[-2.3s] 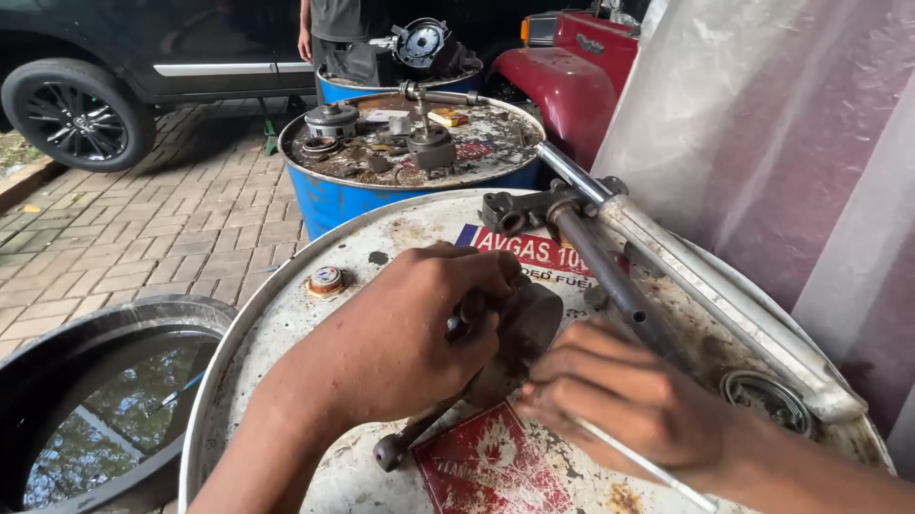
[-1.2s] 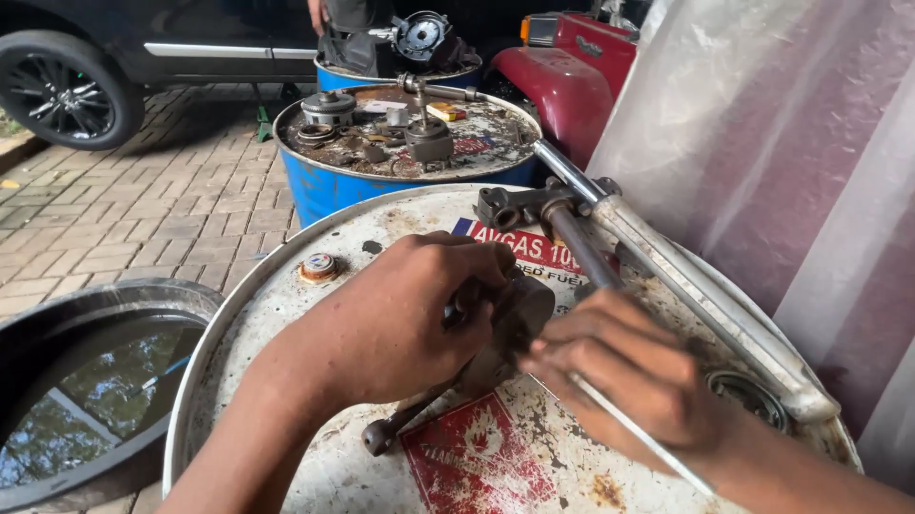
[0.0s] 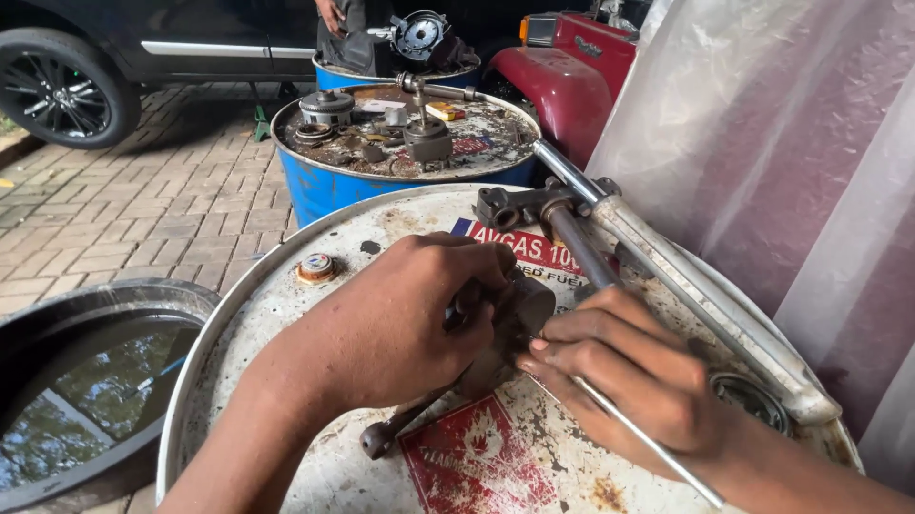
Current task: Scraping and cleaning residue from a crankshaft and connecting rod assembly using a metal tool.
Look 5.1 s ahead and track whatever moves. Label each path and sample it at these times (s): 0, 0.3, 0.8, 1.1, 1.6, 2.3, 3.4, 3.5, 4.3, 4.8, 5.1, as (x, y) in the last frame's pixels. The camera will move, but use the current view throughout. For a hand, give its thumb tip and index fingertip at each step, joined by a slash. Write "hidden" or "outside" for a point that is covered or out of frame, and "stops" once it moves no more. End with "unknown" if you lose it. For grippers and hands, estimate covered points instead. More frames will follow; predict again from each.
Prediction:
thin silver metal scraping tool: (615, 411) (616, 408) (592, 434) (598, 436) (585, 449) (583, 455) (609, 419) (607, 419) (594, 436) (597, 426) (597, 416)
right hand: (524, 355)/(552, 365) (522, 351)/(553, 359) (500, 398)/(530, 396) (499, 400)/(529, 401) (492, 415)/(528, 412) (496, 408)/(526, 407) (515, 375)/(539, 378) (515, 372)/(540, 379) (499, 399)/(530, 399) (510, 375)/(535, 381) (508, 370)/(528, 371)

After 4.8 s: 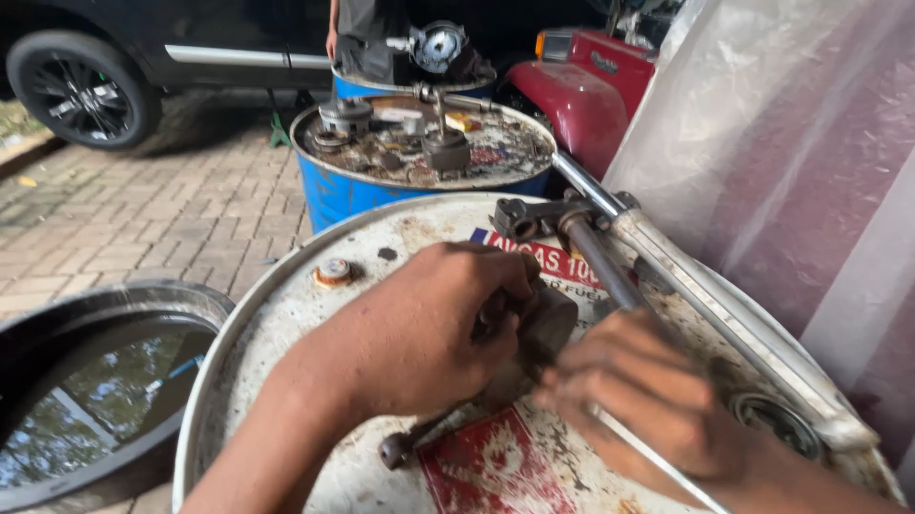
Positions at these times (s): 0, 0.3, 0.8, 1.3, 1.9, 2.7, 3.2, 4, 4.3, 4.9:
thin silver metal scraping tool: (629, 438) (631, 427) (615, 437) (629, 446) (630, 452) (639, 448) (636, 443) (632, 443) (640, 449) (639, 461)
right hand: (539, 382)/(564, 389) (538, 377)/(559, 379) (529, 399)/(551, 398) (568, 393)/(559, 386) (561, 397)/(556, 400) (567, 387)/(568, 378) (560, 388)/(557, 392) (557, 398)/(552, 404) (556, 406)/(557, 408) (548, 430)/(555, 418)

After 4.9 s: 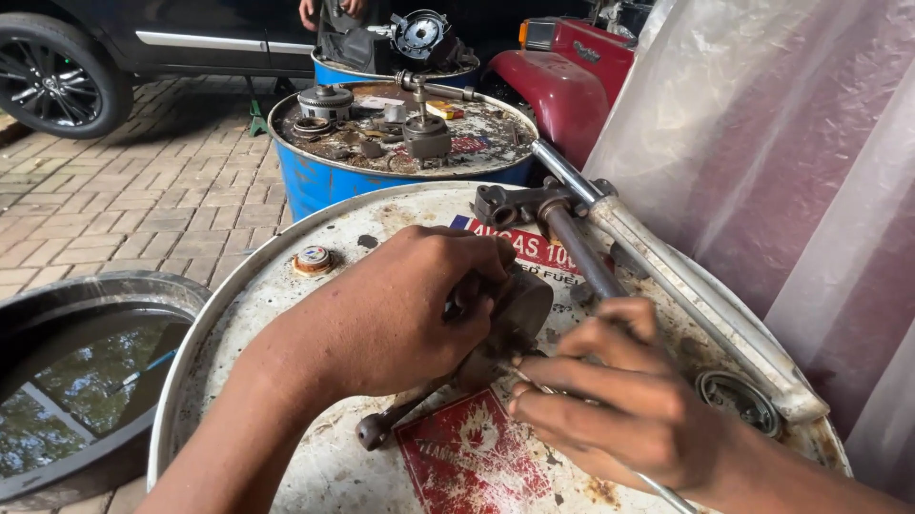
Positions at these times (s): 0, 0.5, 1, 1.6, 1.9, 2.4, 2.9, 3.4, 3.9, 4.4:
thin silver metal scraping tool: (600, 438) (590, 448) (579, 447) (590, 447) (583, 435) (577, 445) (586, 431) (602, 429) (588, 431) (584, 438)
right hand: (516, 412)/(522, 400) (503, 427)/(507, 415) (503, 434)/(512, 423) (510, 427)/(511, 411) (518, 401)/(521, 401) (508, 425)/(510, 412) (519, 396)/(521, 395) (530, 385)/(528, 384) (511, 403)/(513, 398) (514, 421)/(514, 406)

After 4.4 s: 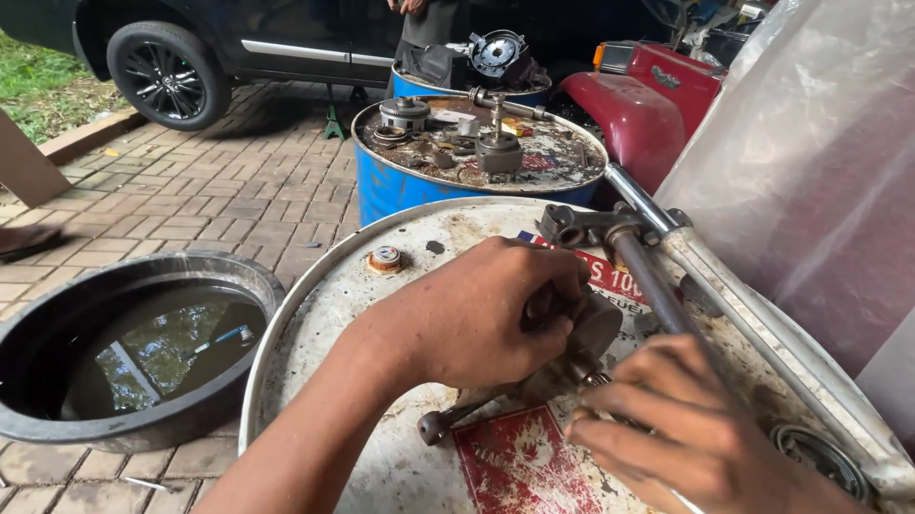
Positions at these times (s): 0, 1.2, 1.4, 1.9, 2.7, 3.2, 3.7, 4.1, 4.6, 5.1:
dark metal crankshaft with connecting rod and rag: (565, 346) (567, 344) (569, 344) (570, 343) (570, 344) (573, 344) (580, 348) (584, 347) (585, 345) (576, 341)
thin silver metal scraping tool: (650, 470) (644, 448) (644, 461) (628, 474) (631, 476) (639, 472) (651, 464) (642, 479) (664, 461) (691, 446)
left hand: (555, 325)/(565, 324) (558, 325)/(566, 321) (559, 325)/(568, 323) (552, 320)/(567, 322) (547, 321)/(569, 328) (553, 325)/(563, 328) (605, 326)/(608, 324) (600, 327)/(613, 316) (583, 334)/(601, 325) (589, 340)/(590, 317)
right hand: (576, 441)/(579, 426) (579, 416)/(589, 412) (573, 438)/(578, 424) (565, 446)/(568, 435) (576, 442)/(570, 436) (581, 432)/(575, 421) (591, 424)/(588, 411) (594, 432)/(576, 431) (586, 406)/(590, 405) (610, 383)/(613, 374)

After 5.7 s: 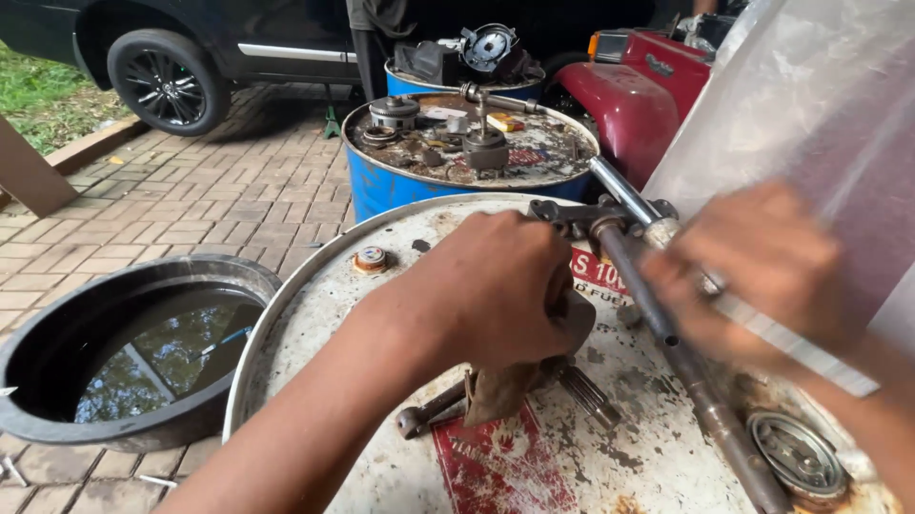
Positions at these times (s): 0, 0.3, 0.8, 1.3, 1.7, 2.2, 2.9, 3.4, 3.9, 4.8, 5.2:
dark metal crankshaft with connecting rod and rag: (526, 357) (532, 362) (532, 335) (534, 329) (527, 331) (533, 335) (538, 332) (538, 332) (548, 330) stops
thin silver metal scraping tool: (762, 324) (732, 308) (724, 344) (678, 397) (694, 371) (629, 438) (641, 428) (718, 317) (694, 319) (726, 334) (679, 328)
left hand: (565, 313)/(530, 325) (563, 301)/(533, 306) (538, 336)/(550, 325) (524, 313)/(541, 311) (517, 316)/(530, 312) (509, 314)/(535, 312) (513, 317)/(531, 313) (516, 314)/(525, 313) (522, 306)/(532, 313) (553, 327)/(537, 316) (548, 327)/(537, 316)
right hand: (658, 256)/(681, 291) (660, 250)/(665, 267) (617, 304)/(645, 334) (574, 353)/(606, 372) (590, 322)/(621, 348) (527, 390)/(567, 402) (538, 375)/(585, 391) (617, 299)/(639, 314) (621, 306)/(650, 325) (609, 325)/(640, 333) (606, 330)/(655, 337)

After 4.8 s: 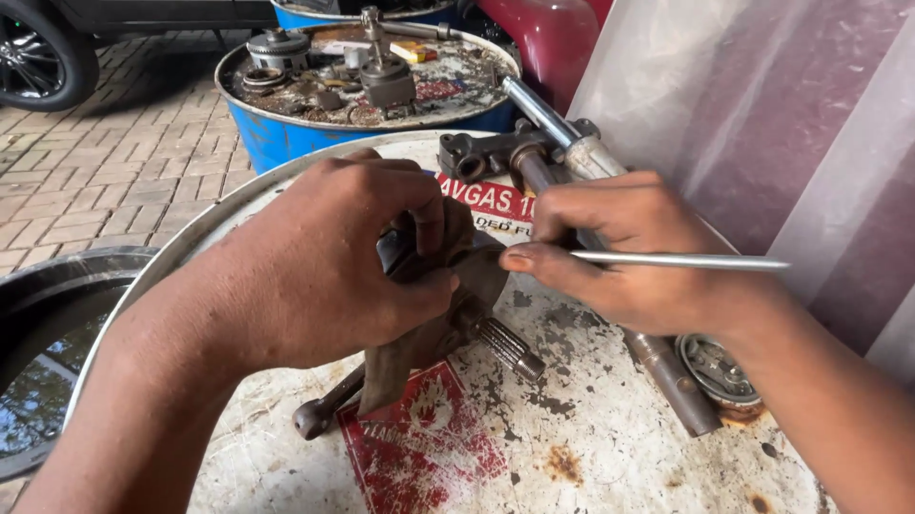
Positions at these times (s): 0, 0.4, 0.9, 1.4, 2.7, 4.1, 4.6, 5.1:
dark metal crankshaft with connecting rod and rag: (439, 293) (442, 293) (448, 290) (442, 280) (453, 278) (436, 285) (428, 288) (429, 291)
thin silver metal scraping tool: (640, 258) (597, 258) (591, 262) (616, 250) (616, 254) (623, 320) (586, 317) (547, 388)
left hand: (447, 281)/(427, 270) (440, 282)/(426, 271) (440, 279)/(431, 277) (434, 280)/(434, 268) (445, 282)/(429, 280) (425, 284)/(428, 263) (406, 296)/(419, 270) (420, 298)/(429, 270)
right hand: (514, 268)/(550, 272) (521, 272)/(574, 272) (526, 293)/(578, 293) (528, 279)/(526, 274) (521, 282)/(559, 282) (500, 313)/(554, 329) (486, 358)/(509, 327) (478, 390)/(480, 385)

